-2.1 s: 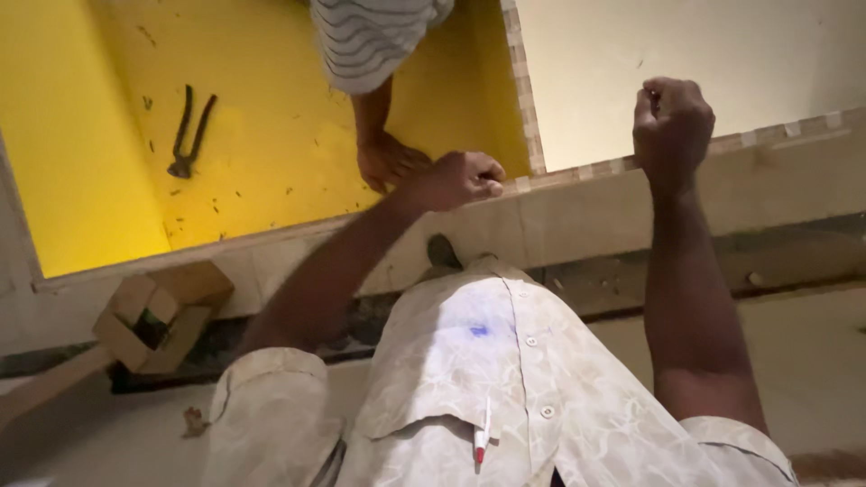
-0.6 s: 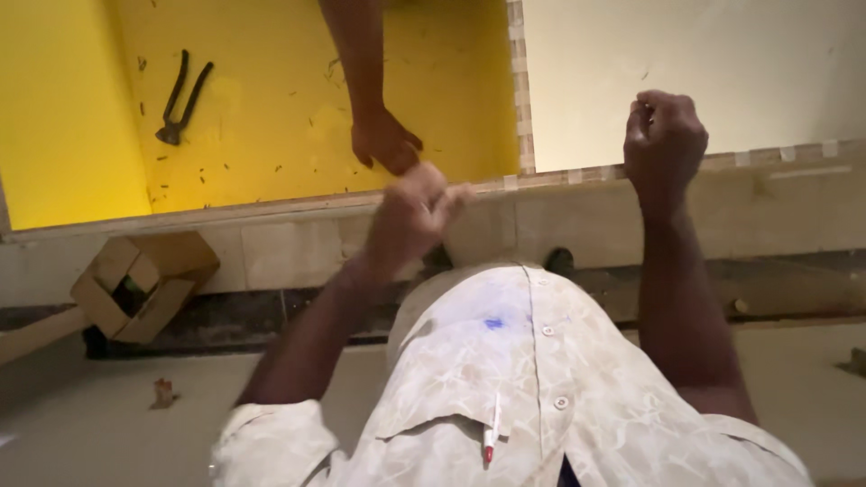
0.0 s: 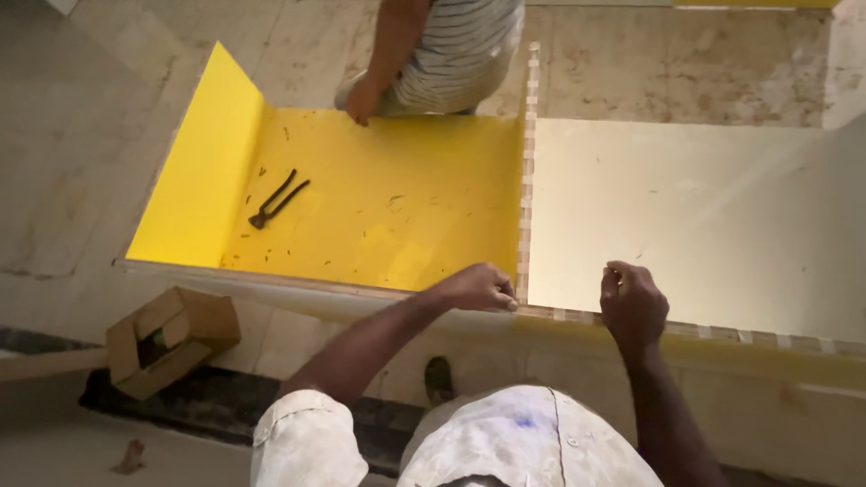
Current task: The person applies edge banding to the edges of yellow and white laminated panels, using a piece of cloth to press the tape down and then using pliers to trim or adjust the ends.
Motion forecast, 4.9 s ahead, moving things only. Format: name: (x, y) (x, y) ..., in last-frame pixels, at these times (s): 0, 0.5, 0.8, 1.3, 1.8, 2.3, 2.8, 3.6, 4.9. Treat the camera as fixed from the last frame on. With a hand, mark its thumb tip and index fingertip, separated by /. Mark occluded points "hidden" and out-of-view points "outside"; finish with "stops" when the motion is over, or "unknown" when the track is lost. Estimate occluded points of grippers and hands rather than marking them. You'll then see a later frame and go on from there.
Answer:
crumpled wad of masking tape: (617, 281) (623, 275) (626, 271) (627, 278) (631, 279) (639, 286) (585, 303) hidden hidden
left hand: (512, 309)/(509, 303) (511, 311)/(511, 306) (520, 305)/(514, 300) (520, 304)/(515, 300) (513, 306)/(512, 304) (526, 294)/(501, 291) (567, 256)/(590, 267) (431, 306)/(438, 308) (360, 266)/(359, 276)
right hand: (610, 267)/(612, 266) (618, 265)/(619, 267) (621, 264)/(625, 260) (618, 268)/(622, 264) (622, 269)/(628, 265) (629, 271)/(637, 271) (585, 302)/(606, 284) (737, 274)/(735, 269) (621, 298)/(625, 290)

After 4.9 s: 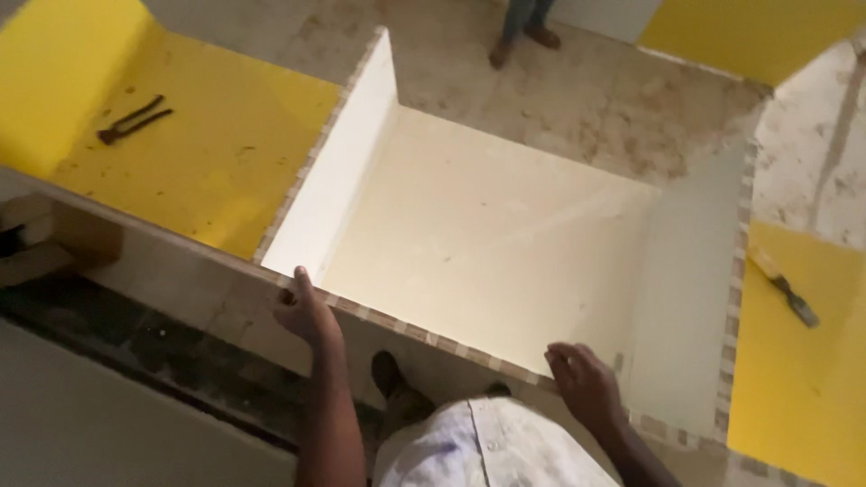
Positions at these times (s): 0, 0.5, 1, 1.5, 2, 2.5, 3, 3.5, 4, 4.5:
crumpled wad of masking tape: hidden hidden hidden (591, 347) (590, 340) (596, 330) (596, 330) (595, 322) stops
bunch of masking tape strips: hidden hidden hidden hidden hidden hidden (328, 333) (330, 335) (382, 313) (447, 285)
left hand: (295, 271)/(291, 280) (294, 286)/(296, 296) (287, 293)/(285, 312) (290, 322)/(303, 327) (408, 275)/(401, 284) (299, 356)/(293, 349) (330, 307)/(306, 326) (335, 318)/(315, 325) (320, 329)/(331, 332) (449, 294)/(443, 297)
right hand: (549, 352)/(554, 344) (546, 357)/(550, 349) (548, 338)/(553, 338) (566, 336)/(573, 337) (564, 326)/(569, 327) (575, 322)/(579, 321) (571, 325)/(580, 321) (571, 317)/(579, 315) stops

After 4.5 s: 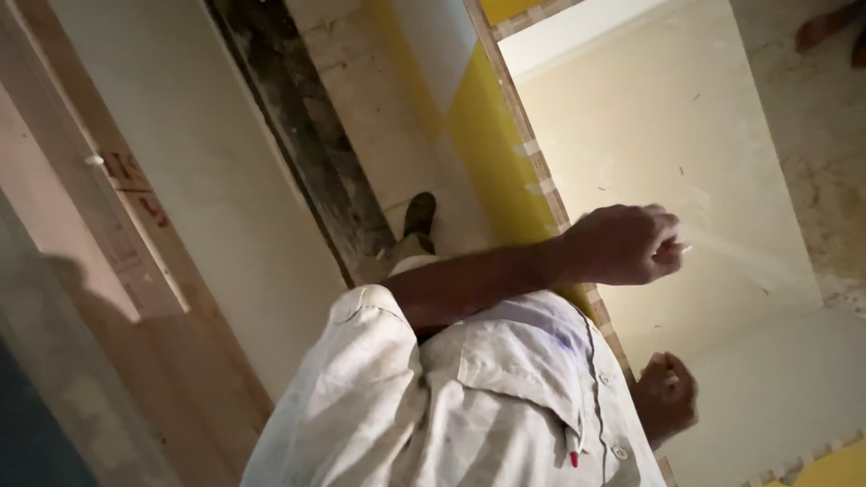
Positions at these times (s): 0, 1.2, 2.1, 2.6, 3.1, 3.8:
crumpled wad of masking tape: (670, 380) (658, 382) (624, 372) (628, 371) (632, 369) (626, 352)
bunch of masking tape strips: (679, 249) (477, 137) hidden hidden (541, 86) (563, 217)
left hand: (673, 257)/(655, 248) (491, 127)/(489, 121) (491, 128)/(494, 136) (486, 125)/(484, 124) (528, 79)/(521, 92) (570, 187)/(577, 187)
right hand: (663, 359)/(661, 364) (652, 361)/(652, 366) (630, 349)/(632, 351) (612, 342)/(623, 343) (634, 346)/(635, 347) (623, 329)/(627, 333)

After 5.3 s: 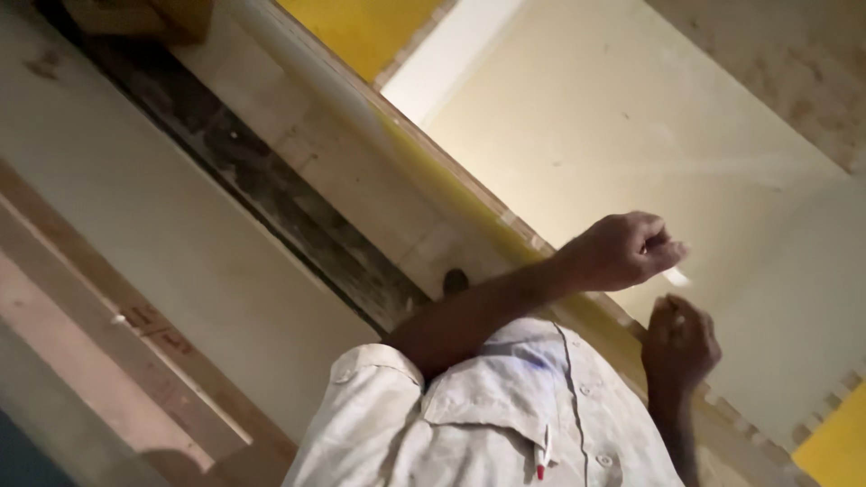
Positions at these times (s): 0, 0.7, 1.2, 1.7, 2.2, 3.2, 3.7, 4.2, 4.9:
crumpled wad of masking tape: (678, 322) (738, 353) (802, 398) (824, 406) (778, 385) (760, 373) (752, 371) (743, 362) (735, 353)
bunch of masking tape strips: (673, 273) (487, 251) (471, 228) (454, 203) (467, 210) (485, 253) (495, 279) (482, 256) (465, 225)
left hand: (668, 254)/(645, 255) (483, 211)/(484, 214) (461, 187)/(466, 185) (438, 183)/(450, 189) (458, 191)/(466, 193) (502, 173)/(494, 174) (489, 246)/(485, 240) (472, 210)/(474, 205) (484, 205)/(447, 202)
right hand: (664, 301)/(672, 303) (715, 319)/(715, 317) (794, 385)/(789, 381) (798, 392)/(801, 388) (759, 365)/(759, 360) (744, 356)/(740, 352) (735, 348)/(732, 347) (724, 339)/(723, 339) (716, 333)/(716, 333)

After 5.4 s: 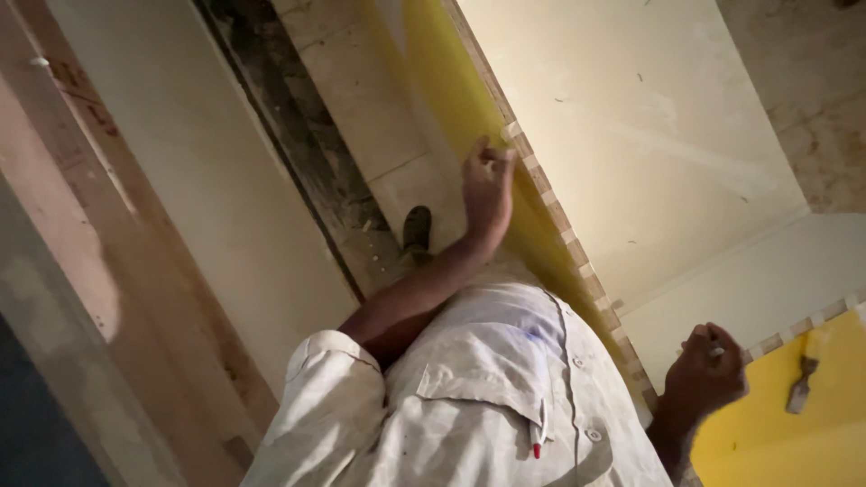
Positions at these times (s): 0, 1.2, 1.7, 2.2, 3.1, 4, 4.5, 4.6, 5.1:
bunch of masking tape strips: (492, 162) (543, 234) (488, 157) (492, 172) (498, 198) hidden hidden hidden hidden
left hand: (512, 151)/(491, 140) (533, 208)/(534, 213) (496, 155)/(488, 139) (491, 158)/(487, 148) (491, 167)/(493, 156) (483, 152)/(480, 160) (472, 160)/(469, 164) (466, 154)/(462, 163) (464, 155)/(447, 148)
right hand: (704, 330)/(702, 329) (697, 331)/(696, 330) (695, 331)/(694, 330) (694, 331)/(694, 332) (694, 328)/(695, 329) (651, 346)/(654, 346) (651, 343)/(656, 343) (649, 339)/(653, 339) (656, 353)/(658, 352)

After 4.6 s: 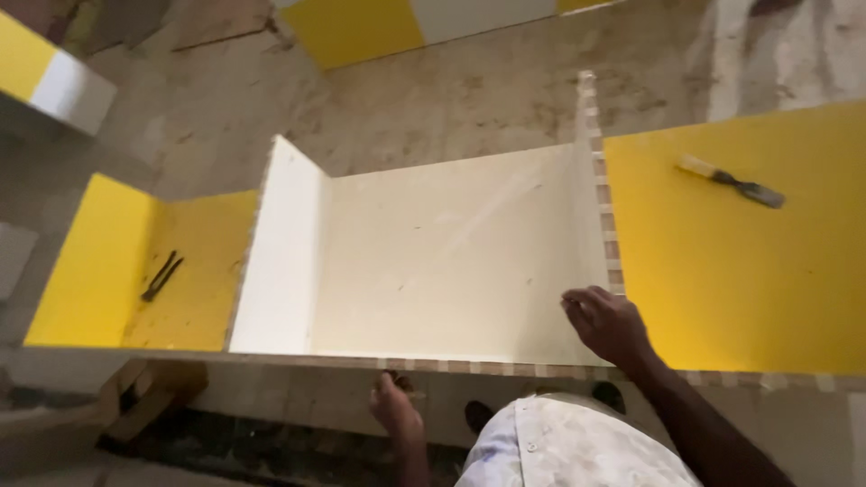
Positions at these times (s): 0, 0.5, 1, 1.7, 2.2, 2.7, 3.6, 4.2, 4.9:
crumpled wad of masking tape: hidden hidden hidden hidden hidden (583, 295) (526, 348) (538, 283) hidden
bunch of masking tape strips: hidden hidden hidden hidden hidden (407, 362) (370, 393) (370, 393) (386, 401)
left hand: (381, 372)/(391, 374) (382, 373)/(374, 382) (386, 340)/(380, 344) (395, 368)/(402, 362) (394, 373)/(389, 377) (383, 366)/(380, 360) (367, 368)/(367, 377) (366, 378)/(358, 381) (359, 362)/(360, 362)
right hand: (566, 305)/(569, 300) (573, 310)/(575, 306) (571, 318)/(574, 314) (574, 314)/(577, 309) (557, 307)/(561, 303) (556, 288)/(557, 284) (507, 352)/(508, 346) (517, 282)/(518, 282) (455, 304)/(455, 296)

